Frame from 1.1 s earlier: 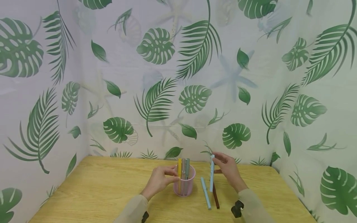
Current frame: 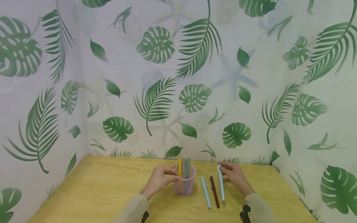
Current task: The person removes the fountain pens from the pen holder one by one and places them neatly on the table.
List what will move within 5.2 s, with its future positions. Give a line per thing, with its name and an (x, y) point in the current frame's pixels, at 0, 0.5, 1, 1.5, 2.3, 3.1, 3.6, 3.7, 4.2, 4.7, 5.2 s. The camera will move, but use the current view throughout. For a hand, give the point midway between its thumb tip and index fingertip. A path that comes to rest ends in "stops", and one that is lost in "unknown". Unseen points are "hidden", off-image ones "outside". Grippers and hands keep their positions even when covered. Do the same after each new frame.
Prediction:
light blue fountain pen: (221, 183) (222, 186) (223, 189) (223, 192) stops
right hand: (221, 160) (221, 164) (222, 168) (221, 171) (220, 171) (222, 171) (222, 171) (222, 171) (221, 170) (219, 164) (213, 164)

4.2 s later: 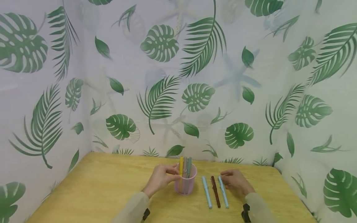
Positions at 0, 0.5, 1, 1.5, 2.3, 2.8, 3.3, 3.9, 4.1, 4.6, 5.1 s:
gray-green fountain pen: (189, 173) (189, 173) (189, 173) (189, 173) (189, 173) (189, 173) (189, 174) (189, 172) (190, 172) (193, 167) (196, 165)
right hand: (223, 170) (220, 164) (214, 163) (207, 163) (199, 157) (196, 155) (194, 155) (196, 153) (198, 152) (201, 148) (204, 146)

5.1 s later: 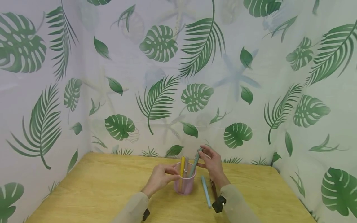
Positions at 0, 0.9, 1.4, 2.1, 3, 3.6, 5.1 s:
gray-green fountain pen: (195, 165) (201, 161) (209, 163) (215, 169) (221, 175) (224, 178) (232, 192)
right hand: (203, 146) (212, 141) (216, 144) (219, 149) (224, 153) (226, 156) (229, 171)

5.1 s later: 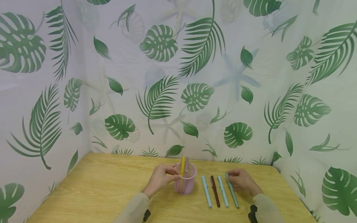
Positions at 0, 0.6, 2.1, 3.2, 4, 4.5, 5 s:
right hand: (229, 171) (228, 172) (230, 169) (214, 160) (201, 158) (197, 156) (194, 155)

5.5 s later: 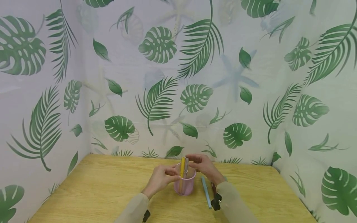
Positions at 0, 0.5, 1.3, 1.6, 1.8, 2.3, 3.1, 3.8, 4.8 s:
pale mauve fountain pen: (186, 174) (187, 174) (187, 175) (188, 175) (188, 174) (189, 173) (192, 169) (197, 165) (203, 160)
right hand: (192, 156) (193, 156) (195, 159) (196, 159) (194, 160) (195, 157) (201, 149) (205, 145) (212, 142)

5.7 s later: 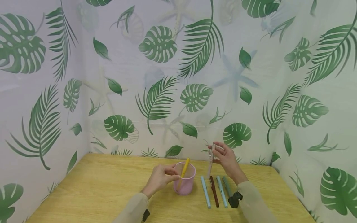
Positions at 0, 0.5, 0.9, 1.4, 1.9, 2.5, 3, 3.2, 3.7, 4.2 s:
pale mauve fountain pen: (211, 162) (215, 165) (219, 169) (225, 174) (231, 183) (235, 188) (237, 192) stops
right hand: (215, 143) (217, 146) (220, 149) (223, 153) (228, 161) (231, 167) (232, 172) stops

